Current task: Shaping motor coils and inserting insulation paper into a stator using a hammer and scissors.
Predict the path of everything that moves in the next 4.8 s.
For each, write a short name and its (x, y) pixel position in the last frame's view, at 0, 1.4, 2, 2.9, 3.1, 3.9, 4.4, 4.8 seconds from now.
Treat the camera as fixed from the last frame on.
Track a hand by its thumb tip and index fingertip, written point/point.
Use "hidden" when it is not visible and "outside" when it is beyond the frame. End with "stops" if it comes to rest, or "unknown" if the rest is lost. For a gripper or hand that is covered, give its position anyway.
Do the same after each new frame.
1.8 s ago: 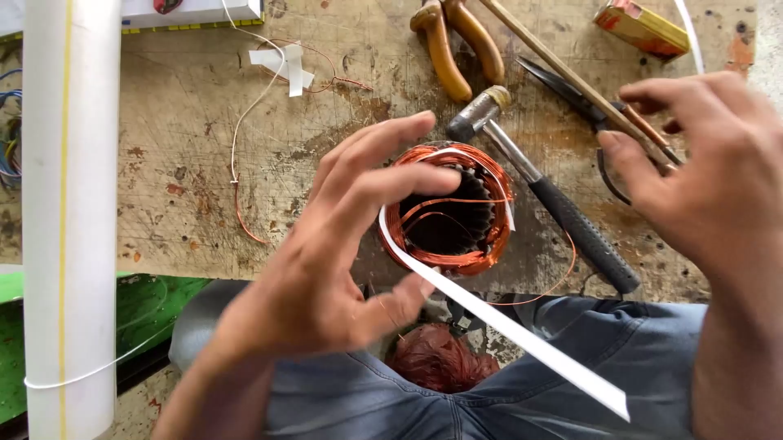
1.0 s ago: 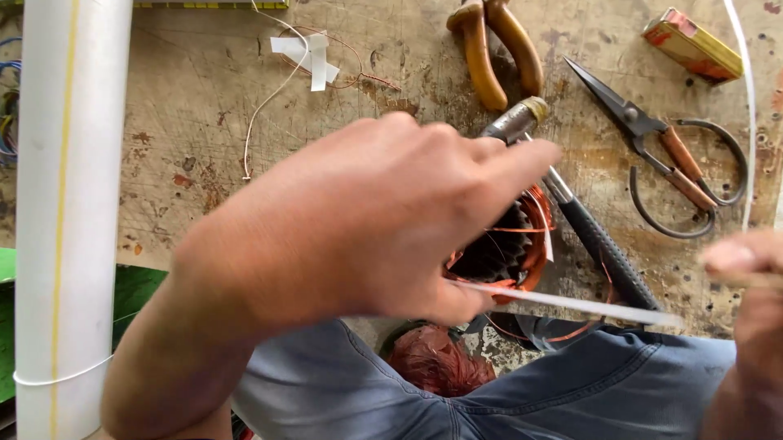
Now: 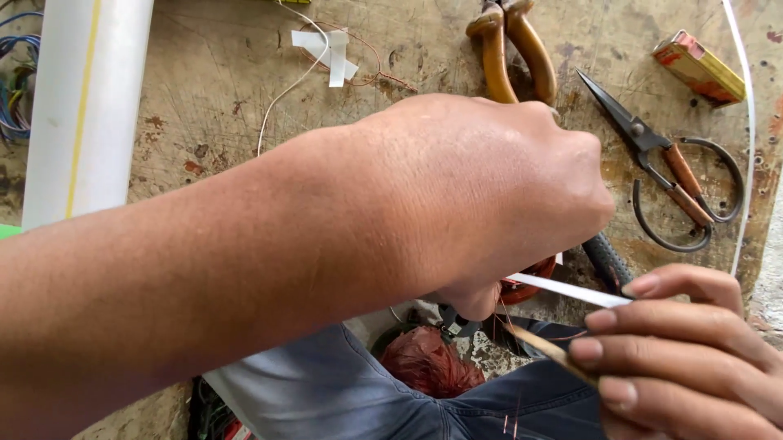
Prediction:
stator with copper coils: (526, 279) (529, 276) (520, 270) (518, 250) (517, 255) (515, 258) (521, 243) (521, 243)
white insulation paper strip: (551, 286) (579, 264) (576, 262) (557, 253) (548, 243) (552, 245) (492, 327) (501, 316)
wooden stick: (563, 357) (524, 312) (521, 308) (628, 370) (632, 377) (608, 374) (556, 339) (662, 388)
left hand: (481, 288)/(515, 250) (458, 260)/(497, 255) (458, 266)/(501, 227) (466, 278)/(477, 214) (469, 267)/(470, 219) (468, 258)/(469, 210) (425, 351)/(577, 182) (448, 300)/(456, 285)
right hand: (611, 422)/(597, 392) (541, 353)/(531, 326) (557, 369)/(540, 353) (571, 364)/(563, 337) (570, 369)/(563, 349) (562, 375)/(554, 346) (577, 396)/(553, 344) (573, 378)/(565, 342)

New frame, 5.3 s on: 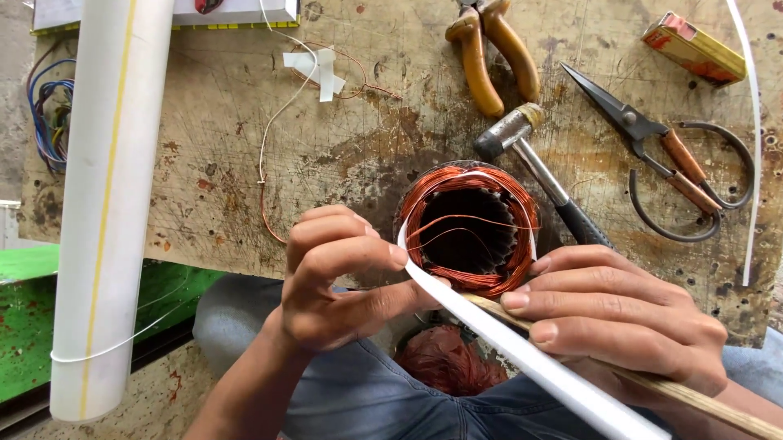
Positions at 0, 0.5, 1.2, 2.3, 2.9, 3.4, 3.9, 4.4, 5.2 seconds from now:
stator with copper coils: (466, 229) (469, 230) (467, 226) (465, 233) (475, 224) (478, 223) (480, 217) (482, 211) (471, 230)
white insulation paper strip: (471, 315) (449, 329) (450, 323) (431, 304) (469, 287) (469, 288) (470, 286) (483, 291) (465, 293)
wooden stick: (612, 370) (564, 376) (587, 359) (622, 102) stops
left hand: (448, 287)/(420, 283) (438, 291)/(424, 295) (440, 286)/(430, 288) (424, 299)/(420, 282) (445, 290)/(427, 267) (433, 295)/(429, 269) (423, 272)/(421, 268) (425, 290)/(426, 269) (452, 306)/(421, 272)
right hand: (558, 365)/(534, 330) (546, 386)/(512, 347) (545, 365)/(542, 329) (460, 420)/(452, 416) (532, 305)/(522, 288) (536, 295)/(524, 276) (538, 286)/(534, 267) (576, 334)/(523, 297) (552, 269)/(541, 247)

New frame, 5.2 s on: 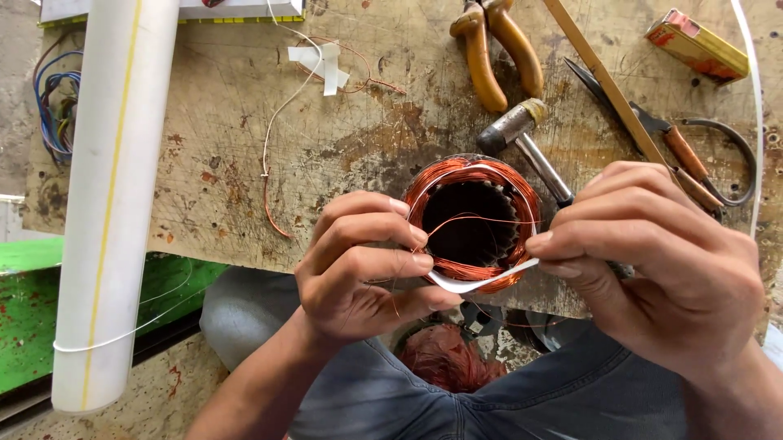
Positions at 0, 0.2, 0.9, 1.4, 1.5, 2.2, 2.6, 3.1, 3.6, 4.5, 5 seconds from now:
stator with copper coils: (471, 222) (470, 223) (470, 224) (472, 226) (470, 226) (479, 234) (482, 230) (481, 226) (498, 231) stops
white insulation paper strip: (465, 286) (468, 288) (476, 289) (481, 297) (478, 297) (512, 302) (513, 294) (505, 286) (550, 332) (577, 304) (581, 308)
scissors with copper-wrapped handles: (642, 122) (642, 122) (642, 122) (642, 122) (642, 122) (642, 122) (642, 122) (642, 122) (642, 122) (680, 104) outside
long narrow white paper strip: (759, 104) (759, 104) (759, 104) (759, 104) (759, 104) (759, 104) (759, 104) (759, 104) (759, 104) outside (711, 84)
left hand: (452, 298)/(421, 265) (437, 289)/(419, 266) (440, 273)/(419, 259) (428, 239)/(418, 232) (422, 244)/(412, 230) (475, 250)/(435, 119) (489, 278)/(463, 132) (481, 273)/(447, 158) outside (549, 307)/(548, 305) (561, 308)/(552, 305)
right hand: (551, 263)/(540, 241) (551, 264)/(538, 242) (489, 306)/(498, 272) (510, 308)/(493, 286) (517, 315)/(518, 271) (549, 297)/(587, 172) (571, 266)/(537, 266) (572, 282)/(563, 266) (718, 166)/(743, 135) (726, 176)/(781, 130) (729, 269)/(703, 205)

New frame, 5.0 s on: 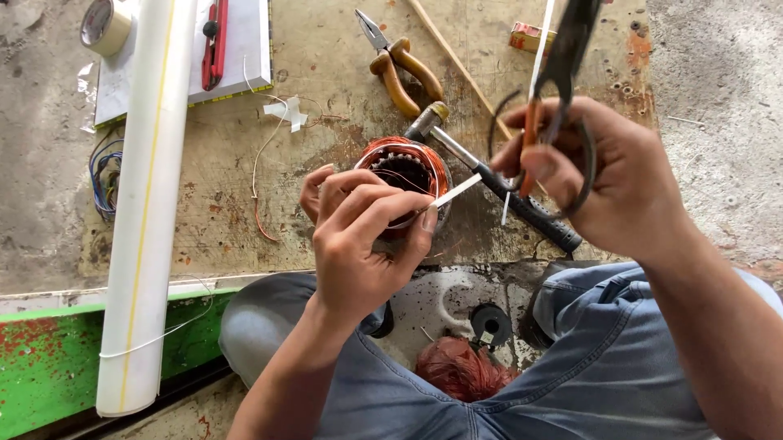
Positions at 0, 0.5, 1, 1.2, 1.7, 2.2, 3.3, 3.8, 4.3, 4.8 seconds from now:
stator with copper coils: (401, 177) (401, 177) (401, 177) (401, 177) (401, 177) (394, 180) (389, 172) (381, 164) (382, 163) (394, 161)
white insulation paper strip: (440, 200) (432, 199) (422, 200) (413, 204) (409, 204) (424, 211) (402, 206) (396, 210) (411, 208) (420, 196)
scissors with copper-wrapped handles: (557, 76) (548, 210) (523, 216) (501, 216) (492, 216) (584, 112) (553, 79) stops
long narrow white paper strip: (538, 61) (534, 87) stops
left hand: (433, 208)/(429, 208) (427, 212)/(421, 206) (414, 216)/(412, 211) (409, 215)/(408, 206) (405, 217)/(405, 208) (414, 221)/(408, 212) (395, 220)/(383, 207) (363, 210)/(369, 209) (384, 202)/(385, 205) (406, 192)/(395, 208)
right hand: (529, 156)/(514, 125) (554, 256)/(557, 237) (534, 264)/(538, 237) (503, 262)/(515, 223) (492, 260)/(505, 214) (555, 160)/(576, 152) (432, 211)/(422, 199) (442, 226)/(426, 209) (441, 230)/(438, 205) (436, 218)/(436, 177)

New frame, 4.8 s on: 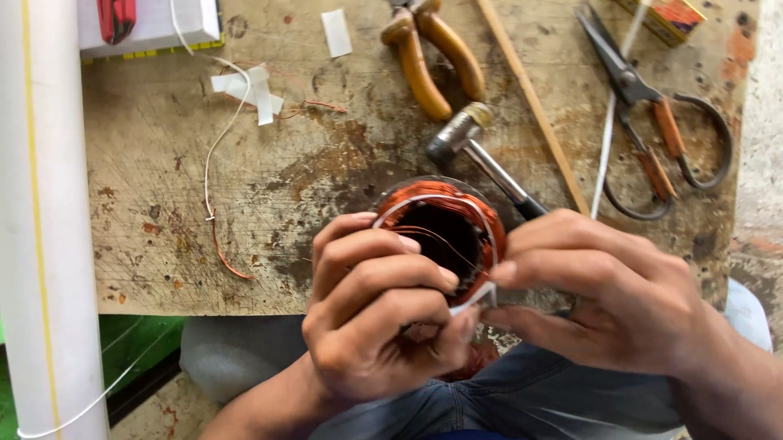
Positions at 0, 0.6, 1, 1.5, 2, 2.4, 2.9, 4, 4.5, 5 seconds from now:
stator with copper coils: (438, 238) (452, 253) (448, 252) (446, 258) (445, 280) (428, 261) (438, 269) (457, 272) (462, 288) (467, 287)
white insulation paper strip: (477, 297) (483, 311) (483, 313) (485, 309) (465, 320) (463, 301) (493, 283) (464, 215) (497, 244) (476, 229)
left hand: (466, 309)/(444, 318) (475, 325)/(458, 311) (474, 324)/(460, 311) (477, 315)/(457, 313) (439, 352)/(392, 249) (461, 313)/(323, 206) (465, 329)/(339, 249) (437, 237)/(483, 218) (459, 235)/(505, 213) (452, 237)/(489, 228)
right hand: (494, 324)/(502, 270) (537, 303)/(494, 291) (535, 308)/(491, 291) (522, 294)/(491, 279) (518, 307)/(503, 275) (493, 298)/(551, 169) (509, 292)/(524, 164) (488, 231)/(486, 206) (497, 268)/(496, 234) (484, 240)/(492, 221)

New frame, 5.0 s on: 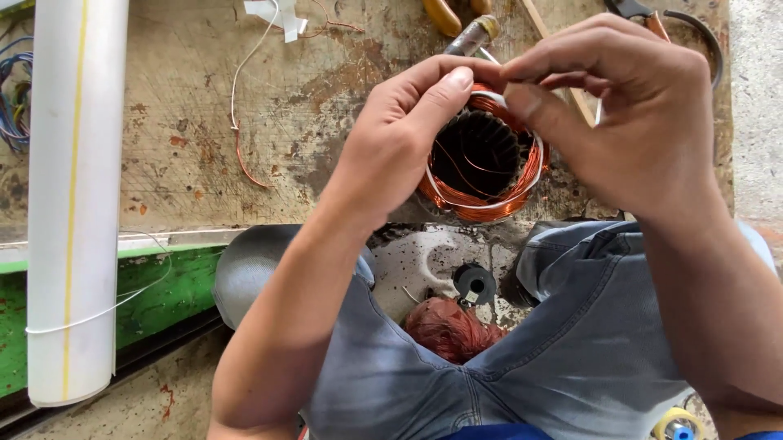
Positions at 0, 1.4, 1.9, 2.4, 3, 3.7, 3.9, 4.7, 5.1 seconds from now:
stator with copper coils: (482, 155) (472, 158) (478, 158) (466, 130) (465, 120) (463, 130) (461, 124) stops
white insulation paper strip: (489, 97) (490, 98) (496, 100) (468, 60) (471, 50) (451, 52) (471, 54) (516, 45) (516, 45)
left hand: (470, 79)/(503, 81) (470, 89)/(509, 93) (434, 79)/(495, 87) (448, 32)/(483, 24) (448, 40)/(486, 30) (442, 38)/(484, 41) (423, 43)/(472, 27) (481, 83)/(477, 90) outside
right hand: (497, 98)/(505, 72) (518, 105)/(519, 99) (523, 111)/(504, 92) (498, 74)/(484, 45) (498, 66)/(492, 46) (445, 71)/(468, 48) (508, 25)/(490, 25) (562, 75)/outside (523, 184)/(497, 101)

